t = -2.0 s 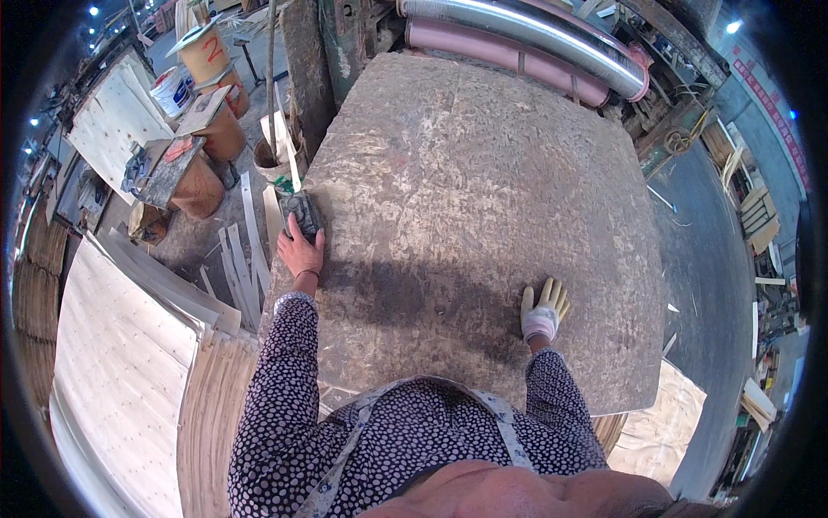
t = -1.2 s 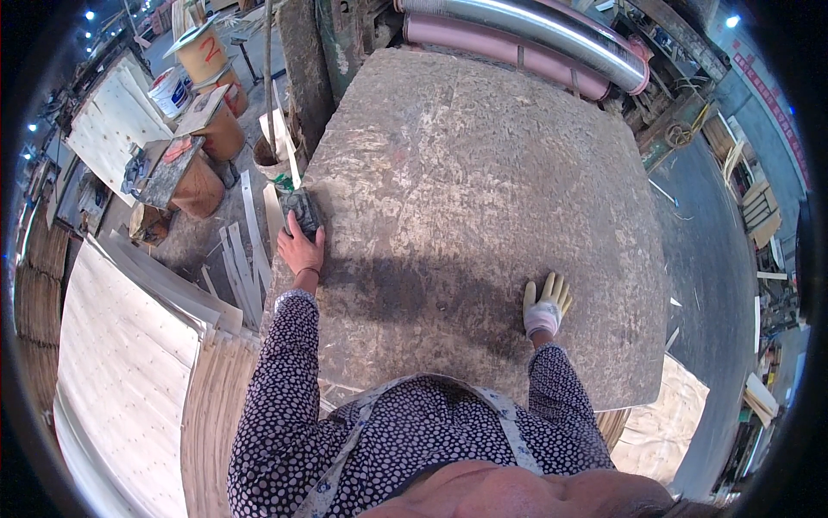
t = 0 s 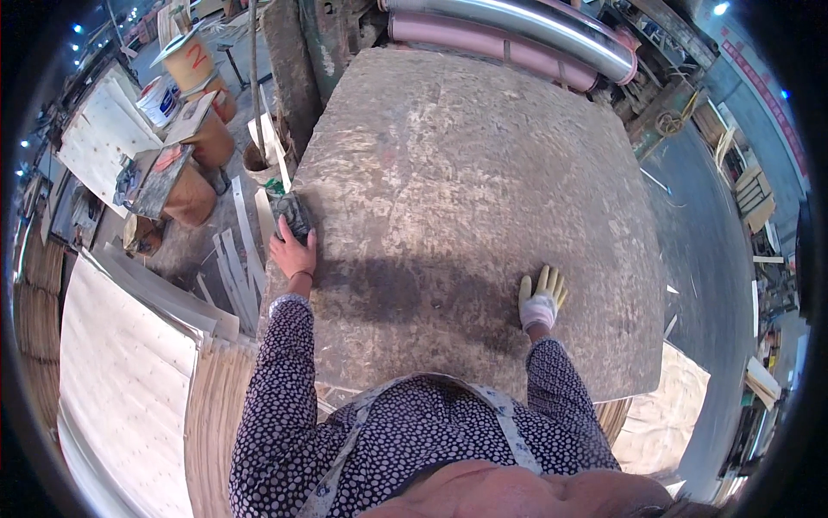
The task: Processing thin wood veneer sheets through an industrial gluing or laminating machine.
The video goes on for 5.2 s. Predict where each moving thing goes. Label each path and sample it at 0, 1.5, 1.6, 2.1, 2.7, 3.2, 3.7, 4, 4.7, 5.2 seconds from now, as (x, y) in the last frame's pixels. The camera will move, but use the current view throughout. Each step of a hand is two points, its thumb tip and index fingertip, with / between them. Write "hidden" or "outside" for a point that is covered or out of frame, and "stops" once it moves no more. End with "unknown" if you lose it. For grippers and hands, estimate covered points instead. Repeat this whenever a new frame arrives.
left hand: (312, 233)/(280, 215) (273, 311)/(246, 305) (277, 326)/(265, 325) (276, 331)/(261, 335) (274, 324)/(264, 329) (281, 316)/(264, 320) (317, 295)/(300, 299) (265, 297)/(259, 298) (271, 336)/(253, 327) (260, 324)/(253, 331)

